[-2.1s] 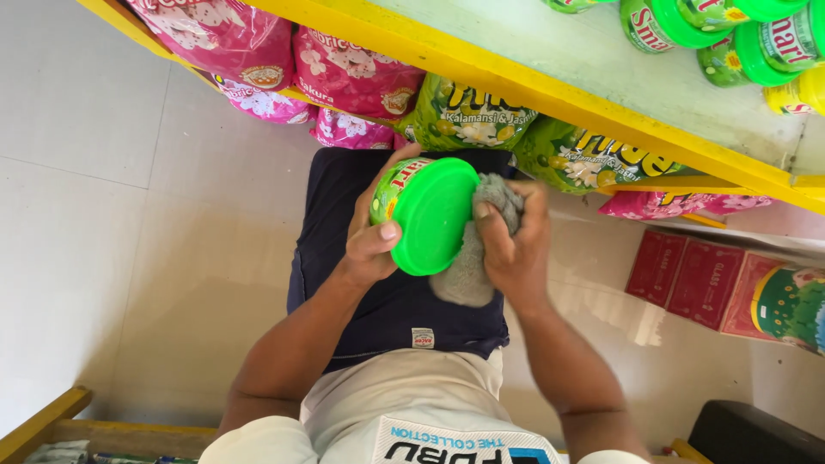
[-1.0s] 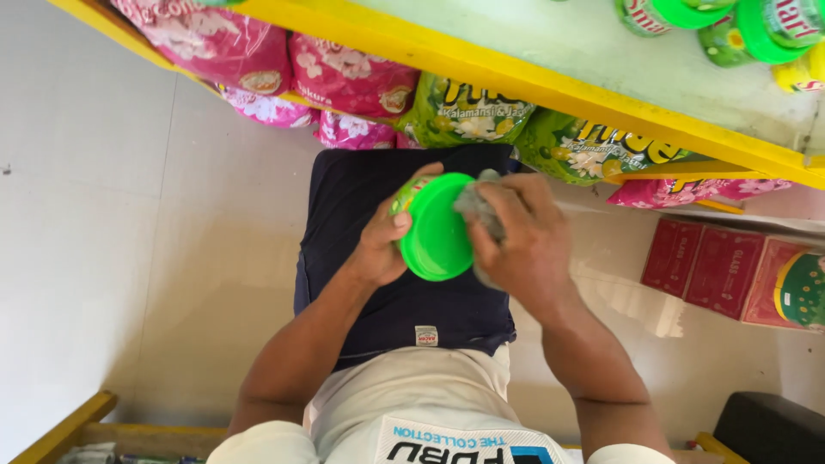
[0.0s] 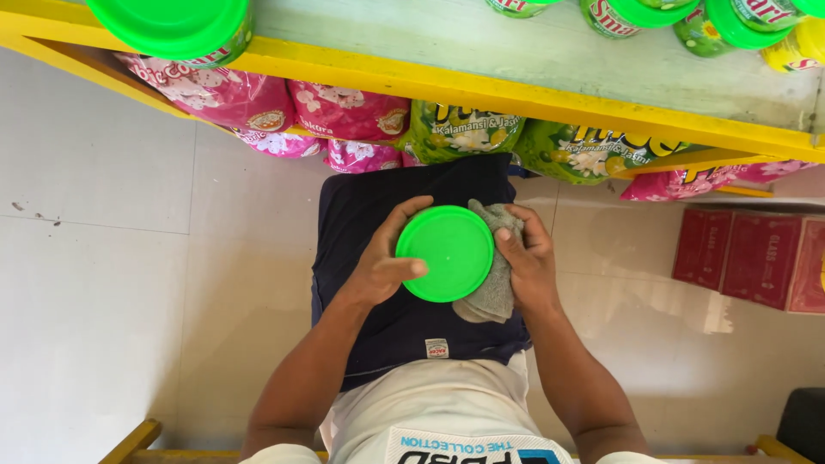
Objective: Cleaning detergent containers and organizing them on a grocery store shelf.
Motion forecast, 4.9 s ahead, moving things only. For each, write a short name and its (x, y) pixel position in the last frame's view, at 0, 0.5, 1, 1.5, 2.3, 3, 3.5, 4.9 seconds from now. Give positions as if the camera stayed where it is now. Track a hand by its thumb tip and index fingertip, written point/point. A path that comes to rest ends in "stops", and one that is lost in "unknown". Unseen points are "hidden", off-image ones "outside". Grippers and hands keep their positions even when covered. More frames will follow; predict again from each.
green Smart detergent tub: (445, 253) (425, 252) (436, 214) (453, 244) (485, 224) (459, 247) (452, 248) (464, 260)
grey cleaning cloth: (496, 264) (472, 230) (487, 249) (513, 244) (493, 281) (512, 246) (511, 239) (508, 270)
left hand: (423, 273)/(428, 200) (429, 271)/(409, 211) (420, 262)/(380, 207) (456, 257)/(433, 188) (460, 230)/(452, 189) (436, 241)/(459, 194) (426, 239)/(451, 196) (468, 229)/(470, 236)
right hand: (503, 232)/(506, 209) (445, 261)/(450, 196) (473, 232)/(490, 181) (487, 257)/(490, 193) (473, 273)/(500, 261) (507, 243)/(516, 208) (501, 243)/(512, 219) (496, 260)/(500, 239)

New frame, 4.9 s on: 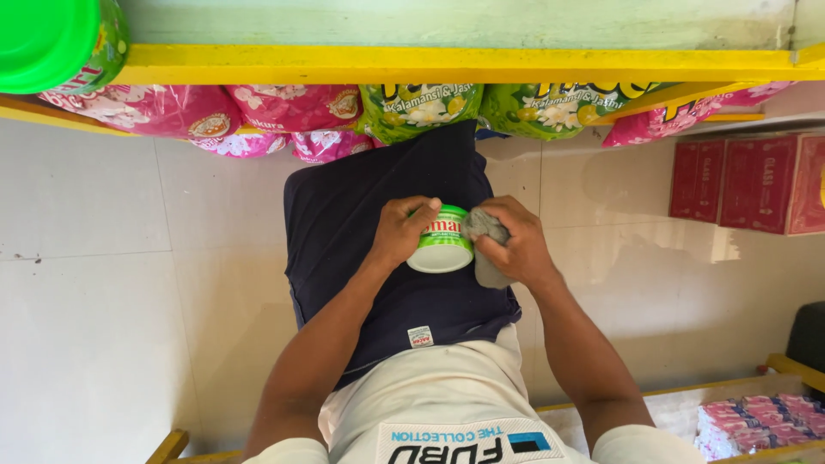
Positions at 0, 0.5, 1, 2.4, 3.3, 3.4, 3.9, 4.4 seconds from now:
green Smart detergent tub: (441, 240) (440, 246) (436, 233) (437, 184) (359, 262) (370, 260) (407, 205) (464, 234)
grey cleaning cloth: (487, 244) (472, 235) (487, 253) (464, 241) (409, 260) (416, 256) (489, 239) (520, 258)
left hand: (440, 206)/(444, 213) (438, 208)/(446, 220) (407, 198)/(424, 203) (403, 205)/(410, 156) (347, 276)/(349, 233) (357, 270)/(359, 226) (375, 197)/(390, 185) (448, 211)/(447, 199)
right hand: (473, 235)/(475, 212) (463, 226)/(463, 209) (482, 231)/(483, 215) (481, 212)/(483, 183) (401, 271)/(394, 238) (406, 268)/(398, 229) (500, 198)/(506, 176) (510, 242)/(517, 219)

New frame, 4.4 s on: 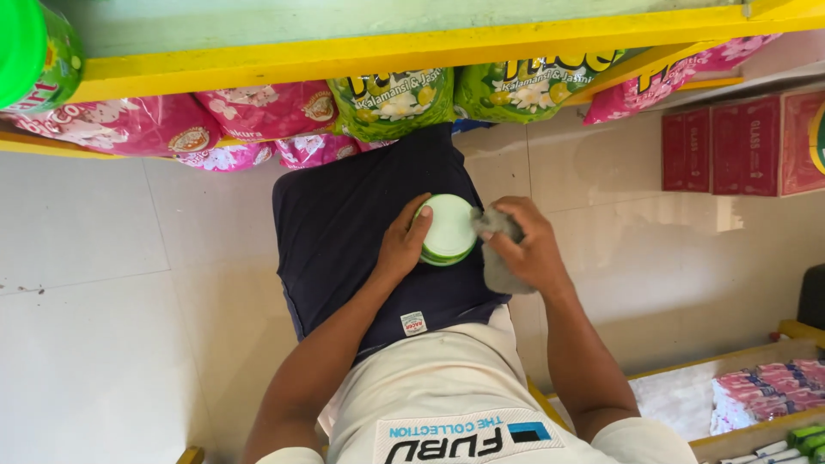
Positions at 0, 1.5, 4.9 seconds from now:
green Smart detergent tub: (446, 229) (361, 215) (242, 382)
grey cleaning cloth: (499, 247) (403, 255) hidden
left hand: (426, 208)/(426, 196) (312, 211)/(345, 181) (173, 396)/(215, 352)
right hand: (487, 232)/(492, 209) (395, 217)/(392, 171) unknown

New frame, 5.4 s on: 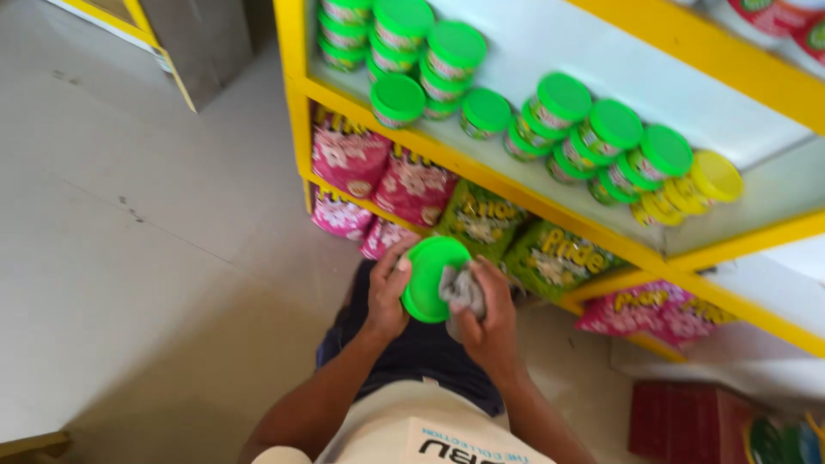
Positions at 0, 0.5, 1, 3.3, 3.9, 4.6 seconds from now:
green Smart detergent tub: (434, 278) (476, 315) (497, 332) (491, 385) (517, 388) (528, 401)
grey cleaning cloth: (462, 294) (546, 358) (531, 318) (500, 429) (537, 428) (543, 443)
left hand: (408, 264)/(418, 240) (434, 285)/(462, 272) (482, 309)/(492, 293) (433, 260)/(423, 259) (383, 279)/(370, 280) (410, 296)/(405, 294)
right hand: (459, 304)/(473, 267) (576, 358)/(558, 317) (515, 318)/(534, 298) (507, 405)/(496, 392) (548, 411)/(531, 389) (556, 425)/(542, 400)

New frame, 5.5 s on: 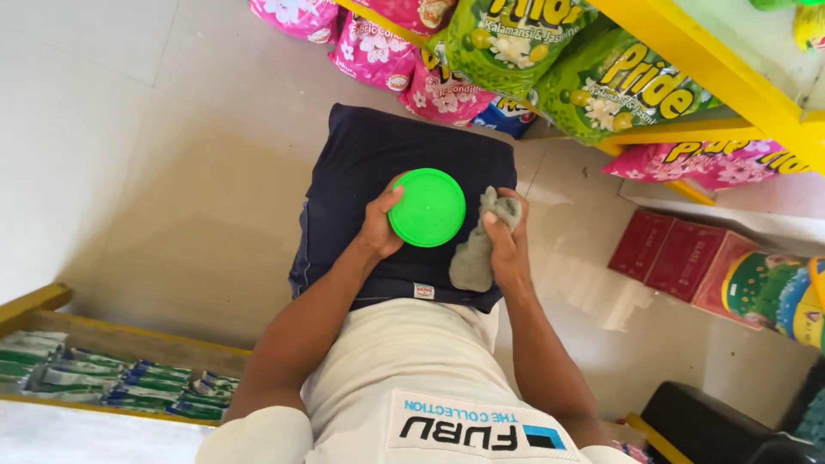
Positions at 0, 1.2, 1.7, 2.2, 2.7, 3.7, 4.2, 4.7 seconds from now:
green Smart detergent tub: (427, 208) (510, 248) (537, 253) (521, 250) (528, 240) (520, 234) (523, 238) (522, 242)
grey cleaning cloth: (482, 241) (577, 236) (536, 314) (606, 231) (563, 279) (559, 266) (599, 225) (599, 236)
left hand: (401, 188)/(414, 173) (506, 258)/(514, 164) (517, 267)/(542, 166) (509, 278)/(524, 155) (533, 273)/(532, 153) (521, 264)/(518, 139) (524, 274)/(520, 150) (527, 275)/(528, 155)
right hand: (488, 215)/(502, 191) (559, 228)/(591, 209) (507, 312)/(533, 285) (588, 233)/(617, 207) (539, 282)/(556, 250) (543, 271)/(558, 245) (582, 224)/(604, 195) (581, 228)/(608, 191)

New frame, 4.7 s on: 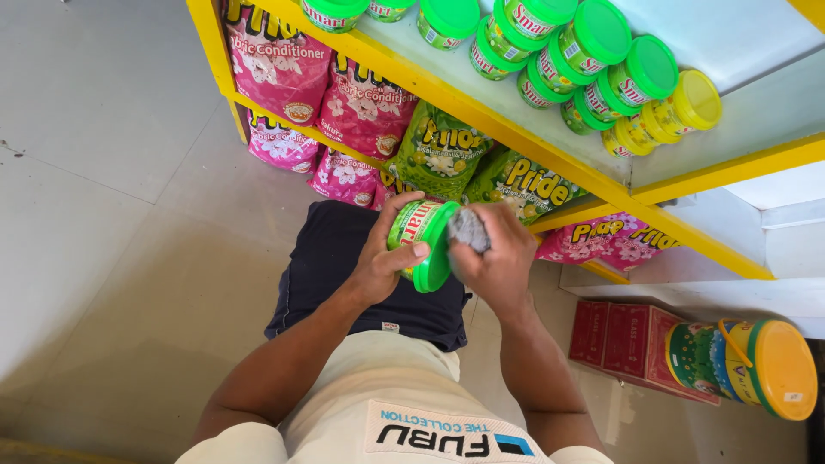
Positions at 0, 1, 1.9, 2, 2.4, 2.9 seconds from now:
green Smart detergent tub: (424, 241) (423, 238) (416, 214) (413, 210) (403, 205) (415, 230)
grey cleaning cloth: (467, 233) (485, 244) (447, 278) (446, 274) (436, 269) (446, 240)
left hand: (427, 255)/(422, 194) (421, 250)/(417, 189) (376, 209)/(392, 169) (381, 211)/(384, 168) (417, 226)/(378, 174) (431, 270)/(408, 192)
right hand: (456, 230)/(465, 206) (474, 255)/(473, 226) (461, 249)/(459, 244) (454, 252)/(456, 246) (425, 258)/(440, 245) (435, 225)/(441, 204)

